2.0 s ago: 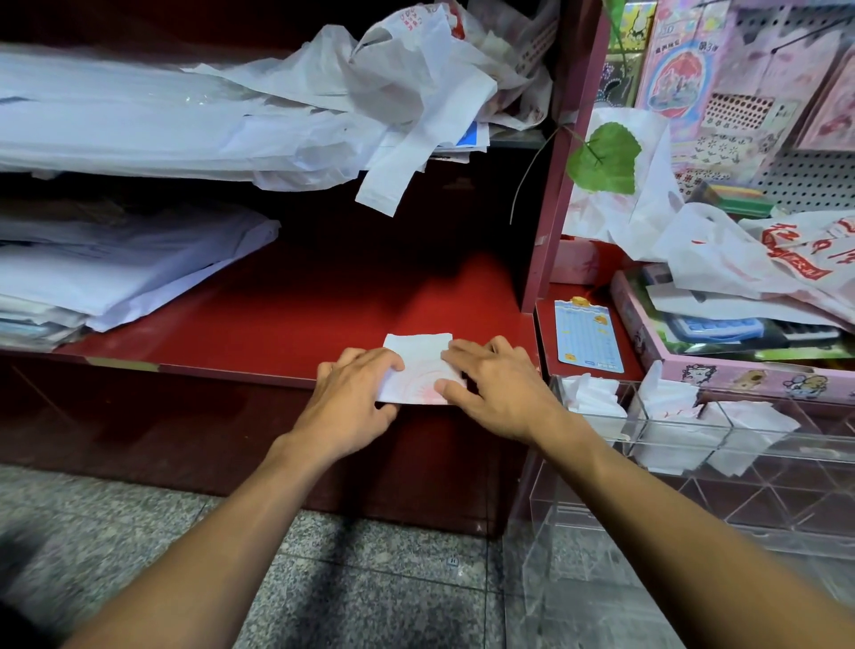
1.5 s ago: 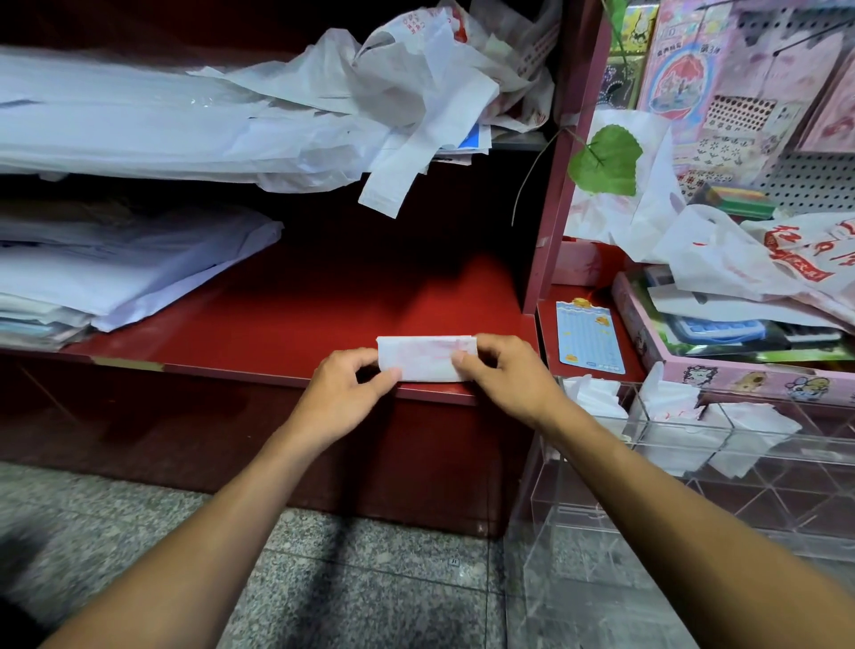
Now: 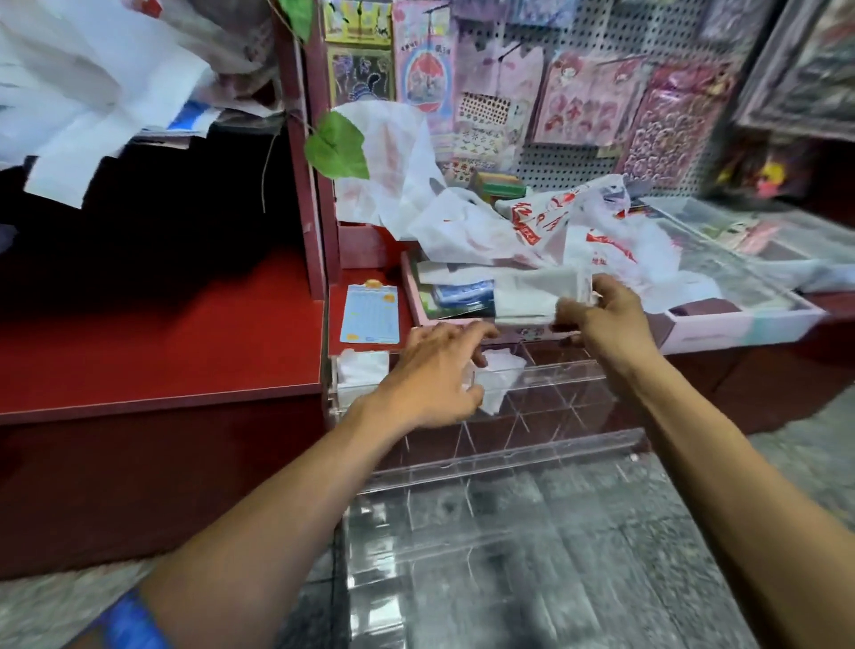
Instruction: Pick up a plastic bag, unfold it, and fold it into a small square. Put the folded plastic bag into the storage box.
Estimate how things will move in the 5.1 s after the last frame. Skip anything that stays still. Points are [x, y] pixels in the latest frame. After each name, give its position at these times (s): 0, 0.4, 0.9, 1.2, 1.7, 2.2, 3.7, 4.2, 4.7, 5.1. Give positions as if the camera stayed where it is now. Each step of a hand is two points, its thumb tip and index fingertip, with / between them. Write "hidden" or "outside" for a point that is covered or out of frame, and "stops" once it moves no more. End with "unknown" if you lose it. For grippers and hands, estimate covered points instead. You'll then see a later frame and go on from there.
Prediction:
small folded white plastic bag: [540, 294] [559, 308] [530, 341] [515, 355] [500, 365] [500, 379] stops
white plastic bag with red print: [621, 254] [621, 254] [621, 254] [621, 254] [621, 254] [621, 254] [323, 321] [176, 370] [191, 340] [133, 337]
left hand: [484, 383]/[497, 326] [498, 380]/[509, 328] [496, 384]/[498, 300] [497, 384]/[503, 306] [498, 380]/[503, 306] [485, 341]/[495, 305] [283, 331]/[277, 311] [61, 368]/[82, 356] [99, 462]/[166, 379] [76, 362]/[75, 371]
right hand: [559, 306]/[556, 294] [580, 317]/[586, 311] [563, 340]/[553, 331] [549, 345]/[530, 339] [522, 347]/[510, 334] [538, 305]/[533, 300] [348, 405]/[319, 408] [244, 433]/[219, 368] [242, 395]/[241, 359] [194, 412]/[202, 363]

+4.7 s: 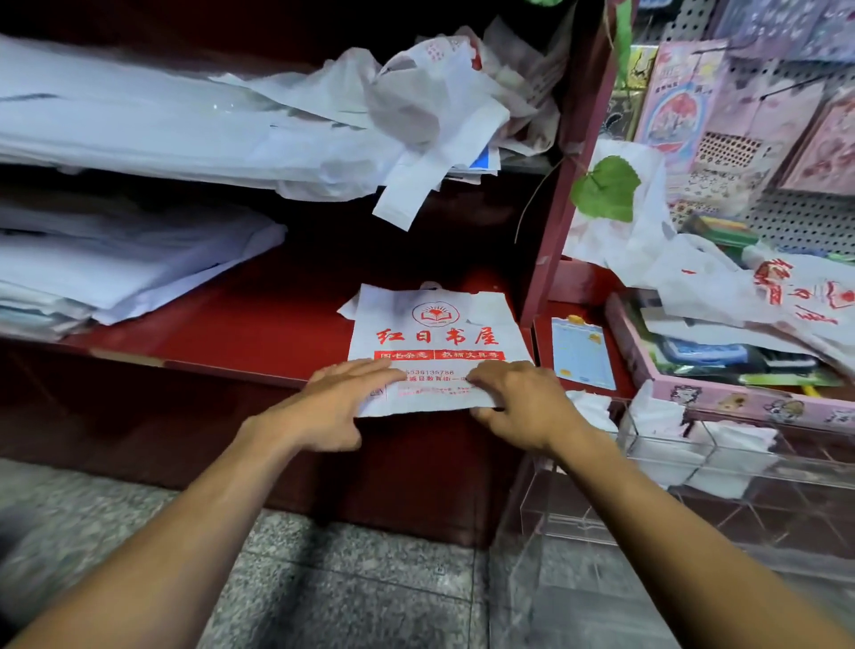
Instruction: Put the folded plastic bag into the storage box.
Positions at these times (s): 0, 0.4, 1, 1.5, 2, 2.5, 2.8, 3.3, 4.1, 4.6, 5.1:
white plastic bag with red print: [436, 349] [410, 341] [403, 343] [397, 354] [413, 313] [416, 374] [427, 381] [426, 389] [423, 377] [415, 390] [421, 384]
left hand: [351, 437]/[402, 377] [359, 352]/[359, 359] [342, 355]/[332, 348] [322, 360]/[289, 338] [338, 332]/[346, 289] [345, 375]/[346, 340] [347, 380]/[373, 338] [348, 381]/[387, 363] [350, 371]/[384, 368] [363, 326]/[340, 316] [370, 313]/[376, 275]
right hand: [470, 409]/[466, 374] [449, 419]/[444, 372] [476, 345]/[482, 348] [492, 382]/[478, 360] [527, 336]/[496, 281] [493, 384]/[468, 358] [499, 388]/[473, 387] [507, 395]/[494, 416] [480, 370]/[479, 352] [474, 377]/[468, 347] [472, 378]/[472, 344]

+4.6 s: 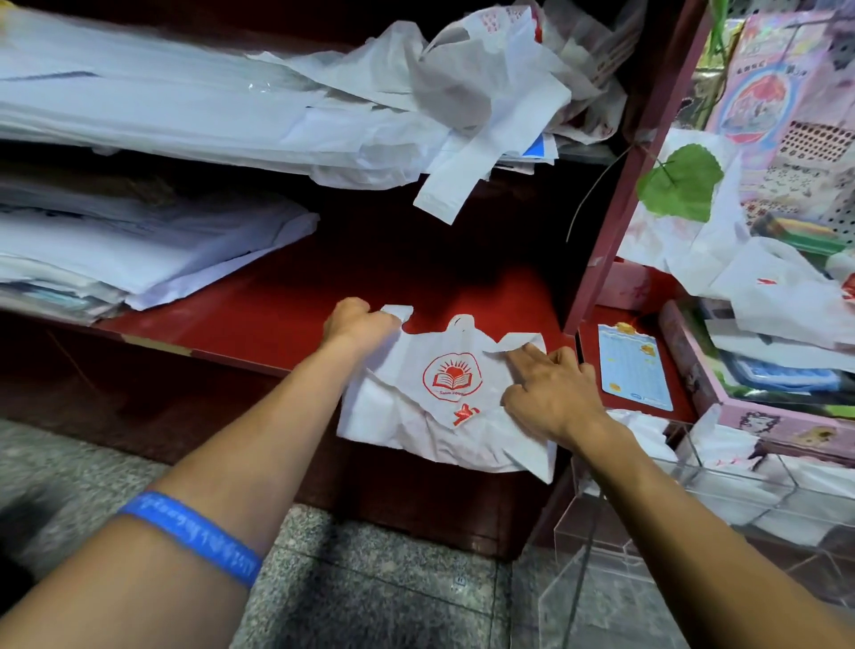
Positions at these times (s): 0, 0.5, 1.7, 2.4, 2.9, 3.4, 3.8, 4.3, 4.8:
white plastic bag with red print: [448, 397] [454, 391] [472, 384] [453, 339] [453, 335] [452, 347] [445, 356] [444, 348] [462, 333]
left hand: [394, 325]/[371, 312] [403, 311]/[411, 271] [414, 331]/[419, 315] [421, 409]/[442, 356] [368, 374]/[383, 368] [370, 354]/[357, 376] [354, 367]/[350, 349] [354, 361]/[344, 346] [378, 355]/[366, 318]
right hand: [512, 387]/[506, 353] [510, 388]/[511, 349] [519, 374]/[520, 374] [503, 428]/[496, 377] [534, 395]/[529, 399] [536, 383]/[531, 373] [538, 366]/[545, 373] [541, 368]/[551, 346] [543, 370]/[555, 341]

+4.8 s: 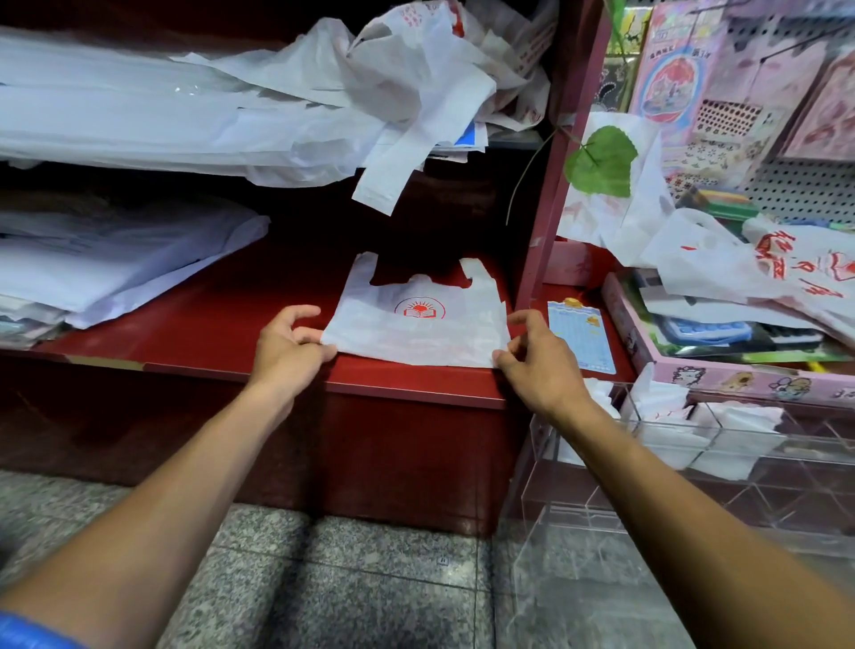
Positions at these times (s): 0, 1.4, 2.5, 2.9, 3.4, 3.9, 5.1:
white plastic bag with red print: [418, 321] [405, 337] [402, 334] [402, 346] [402, 349] [405, 380] [406, 353]
left hand: [338, 350]/[324, 315] [336, 400]/[376, 343] [314, 353]/[314, 353] [310, 347]/[307, 337] [335, 399]/[332, 340] [304, 399]/[325, 362] [338, 398]/[342, 359]
right hand: [497, 349]/[506, 321] [448, 363]/[452, 330] [488, 347]/[488, 362] [488, 350]/[495, 342] [439, 394]/[460, 342] [495, 416]/[476, 363] [466, 399]/[476, 357]

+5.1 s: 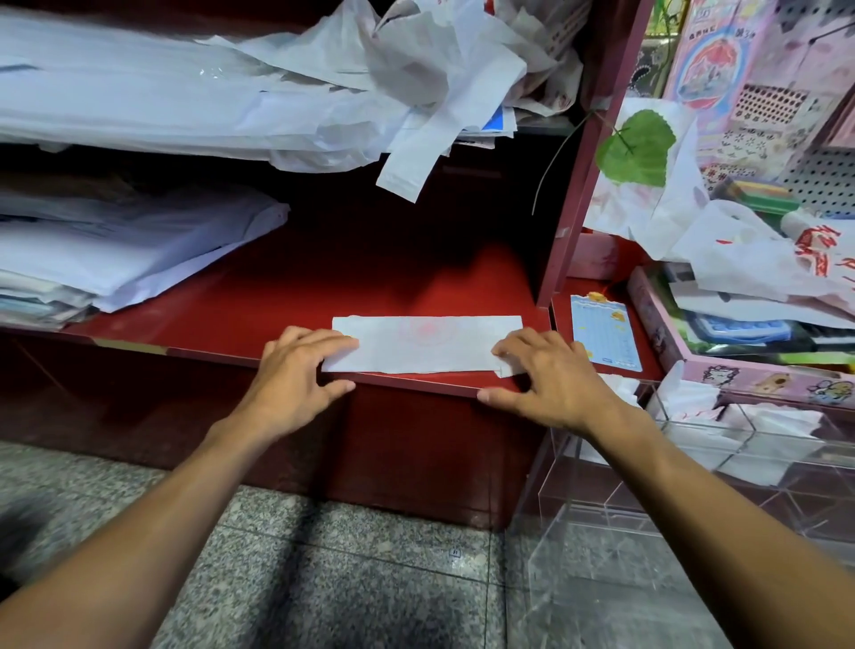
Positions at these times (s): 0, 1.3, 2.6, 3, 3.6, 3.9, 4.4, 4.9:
white plastic bag with red print: [423, 344] [428, 358] [444, 345] [444, 340] [442, 333] [443, 329] [437, 342] [444, 347]
left hand: [354, 388]/[359, 348] [355, 364]/[355, 331] [397, 402]/[428, 367] [412, 390]/[424, 366] [405, 349]/[404, 349] [430, 370]/[418, 348] [405, 390]/[417, 364] [409, 361]/[405, 334]
right hand: [485, 392]/[496, 349] [510, 343]/[508, 335] [469, 408]/[454, 360] [472, 388]/[466, 382] [473, 344]/[482, 361] [476, 343]/[484, 342] [464, 397]/[470, 355] [472, 350]/[493, 379]

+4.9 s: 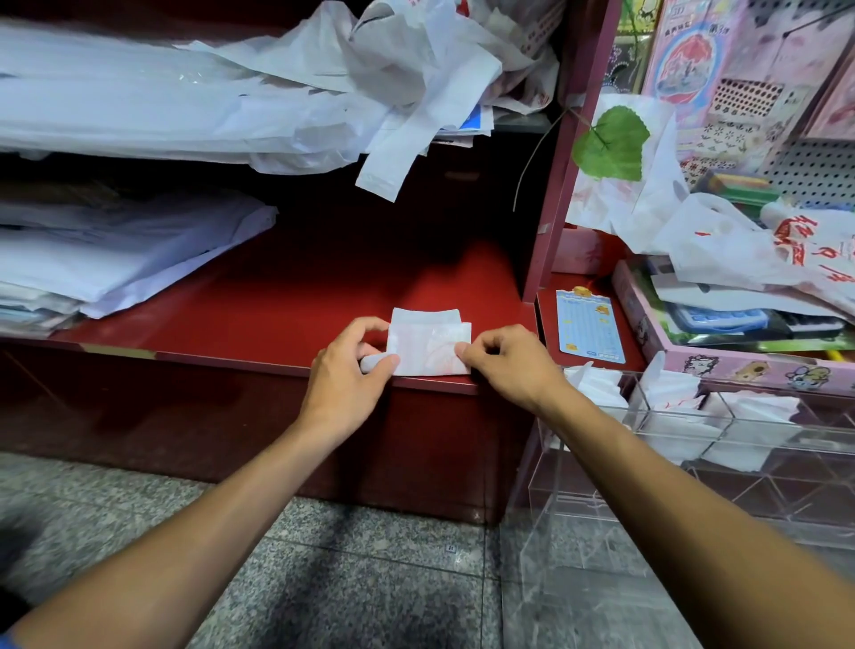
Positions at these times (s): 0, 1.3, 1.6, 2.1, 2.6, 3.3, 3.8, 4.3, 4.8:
white plastic bag with red print: [429, 344] [433, 364] [429, 366] [428, 348] [429, 362] [667, 360] outside outside [821, 410]
left hand: [395, 359]/[390, 331] [395, 402]/[408, 375] [395, 397]/[408, 368] [398, 353]/[395, 333] [417, 404]/[412, 362] [659, 350]/[666, 339] [769, 433]/[809, 369] [779, 445]/[799, 387] [788, 439]/[801, 381]
right hand: [456, 346]/[477, 374] [468, 384]/[460, 365] [453, 386]/[451, 355] [462, 341]/[478, 364] [441, 362]/[448, 342] [671, 363]/[680, 361] outside outside outside/[840, 400]

